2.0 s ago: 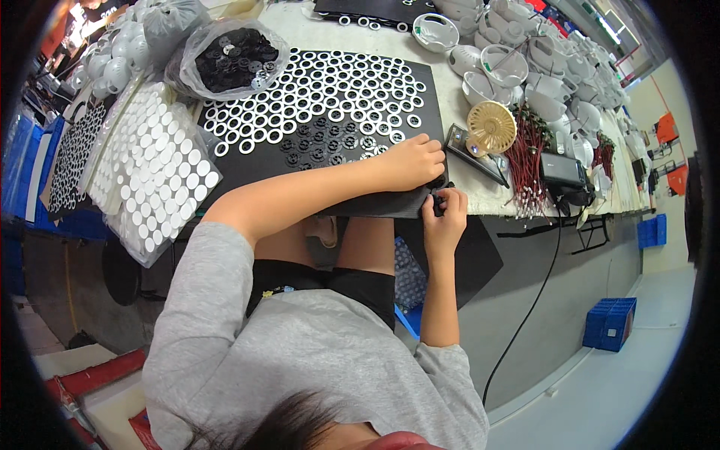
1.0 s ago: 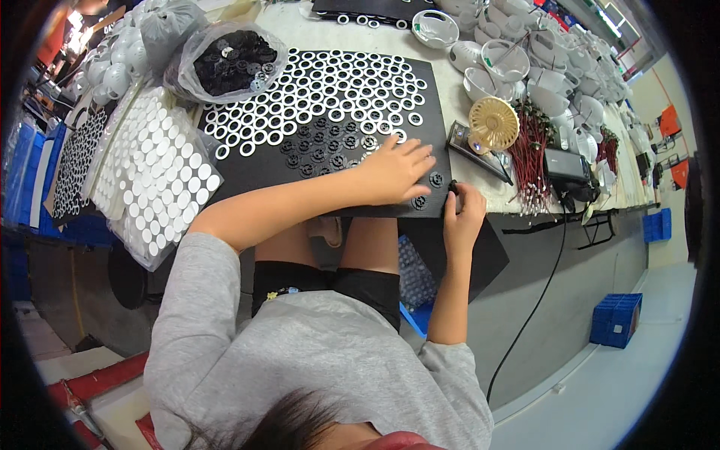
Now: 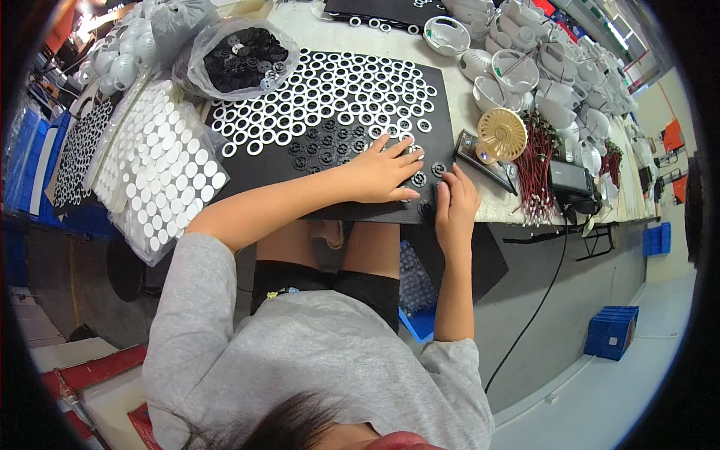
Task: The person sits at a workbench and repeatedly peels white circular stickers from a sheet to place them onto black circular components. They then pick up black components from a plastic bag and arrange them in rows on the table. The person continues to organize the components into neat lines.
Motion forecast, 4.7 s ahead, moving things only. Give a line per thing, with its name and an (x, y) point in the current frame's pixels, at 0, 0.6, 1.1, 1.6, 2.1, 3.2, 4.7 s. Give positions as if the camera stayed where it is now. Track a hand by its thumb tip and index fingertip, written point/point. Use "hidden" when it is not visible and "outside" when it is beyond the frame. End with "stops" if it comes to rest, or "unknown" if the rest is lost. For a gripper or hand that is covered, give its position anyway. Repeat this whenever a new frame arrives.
handful of black round components: (414, 180) (391, 179) (383, 175) (389, 178) (393, 180) (394, 176) (401, 172)
left hand: (411, 195)/(417, 160) (383, 175)/(395, 139) (367, 191)/(374, 155) (377, 192)/(384, 154) (384, 203)/(391, 164) (392, 230)/(407, 197) (394, 227)/(405, 187)
right hand: (436, 186)/(447, 172) (397, 194)/(428, 161) (387, 186)/(415, 155) (396, 182)/(416, 158) (399, 192)/(419, 169) (399, 214)/(424, 183) (396, 195)/(416, 167)

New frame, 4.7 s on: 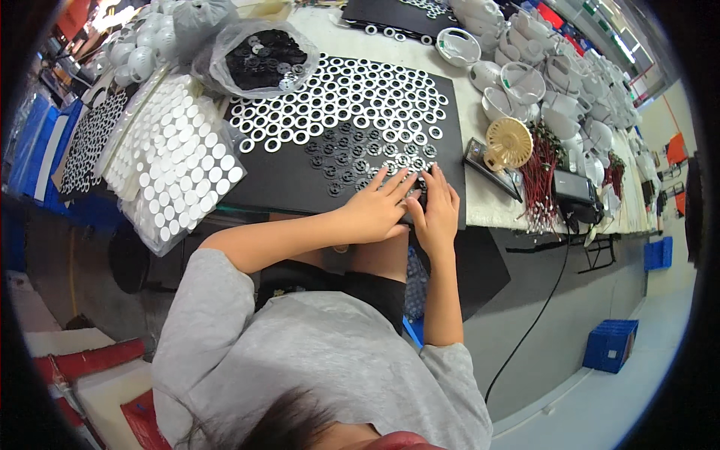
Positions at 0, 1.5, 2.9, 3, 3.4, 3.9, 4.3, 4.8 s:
handful of black round components: (412, 177) (392, 187) stops
left hand: (403, 230)/(415, 191) (265, 32)/(258, 36) (294, 179)/(284, 149) (289, 185)/(280, 152) (275, 177)/(276, 157) (275, 173)/(279, 157) (272, 173)/(275, 160) (272, 182)/(270, 158)
right hand: (407, 198)/(426, 173) (417, 199)/(435, 179) (326, 188)/(319, 166) (310, 185)/(301, 164) (300, 185)/(291, 171) (298, 185)/(293, 171) (305, 186)/(302, 174) (302, 162)/(302, 155)

